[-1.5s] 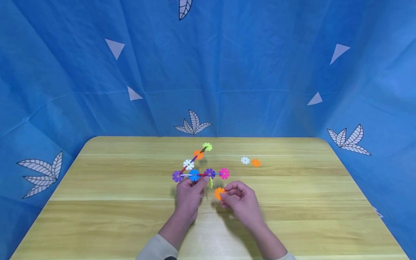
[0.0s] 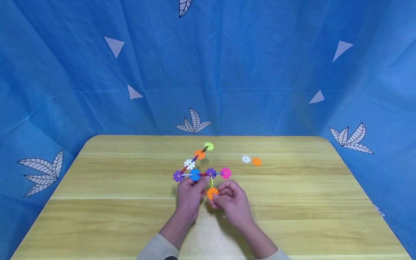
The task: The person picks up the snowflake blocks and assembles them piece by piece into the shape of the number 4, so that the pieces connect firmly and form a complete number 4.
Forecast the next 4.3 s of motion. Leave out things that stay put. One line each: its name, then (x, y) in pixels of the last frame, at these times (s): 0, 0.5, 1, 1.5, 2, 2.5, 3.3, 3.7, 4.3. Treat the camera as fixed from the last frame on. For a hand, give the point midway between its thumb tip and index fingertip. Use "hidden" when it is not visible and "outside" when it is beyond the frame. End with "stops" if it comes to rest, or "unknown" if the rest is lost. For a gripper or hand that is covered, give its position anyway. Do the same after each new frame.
orange snowflake block: (213, 194) (212, 192) (211, 193) (213, 194) (213, 193) (208, 190) stops
right hand: (217, 194) (216, 188) (213, 187) (214, 189) (214, 187) (214, 185) (248, 161) (251, 157) (247, 156)

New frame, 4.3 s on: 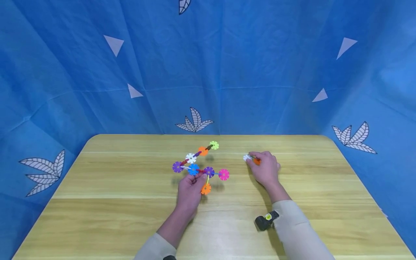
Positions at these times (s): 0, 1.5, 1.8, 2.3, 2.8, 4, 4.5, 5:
white snowflake block: (247, 157) (234, 165) (227, 166) (221, 167) stops
right hand: (248, 155) (238, 164) (231, 164) (224, 164) (224, 166) (218, 173) stops

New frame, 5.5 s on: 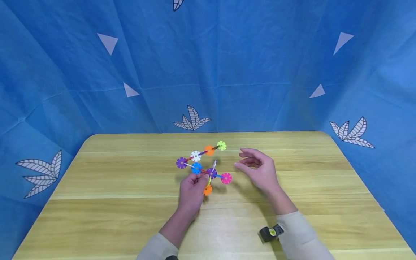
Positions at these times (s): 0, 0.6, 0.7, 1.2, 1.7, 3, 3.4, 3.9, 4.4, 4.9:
orange snowflake block: (257, 158) (257, 158) (257, 158) (257, 158) (256, 159) (235, 158) (226, 158) (221, 158) stops
right hand: (239, 158) (253, 155) (254, 155) (257, 156) (258, 158) (239, 158) (230, 158) (225, 158) (220, 160) (218, 162)

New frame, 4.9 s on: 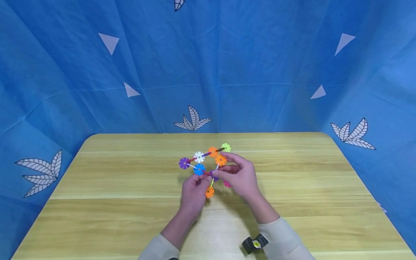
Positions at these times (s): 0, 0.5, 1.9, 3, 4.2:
orange snowflake block: (221, 160) (221, 161) (222, 161) (216, 153) (218, 159)
left hand: (212, 178) (212, 179) (214, 177) (213, 172) (190, 168)
right hand: (218, 163) (218, 163) (221, 163) (222, 170) (232, 172)

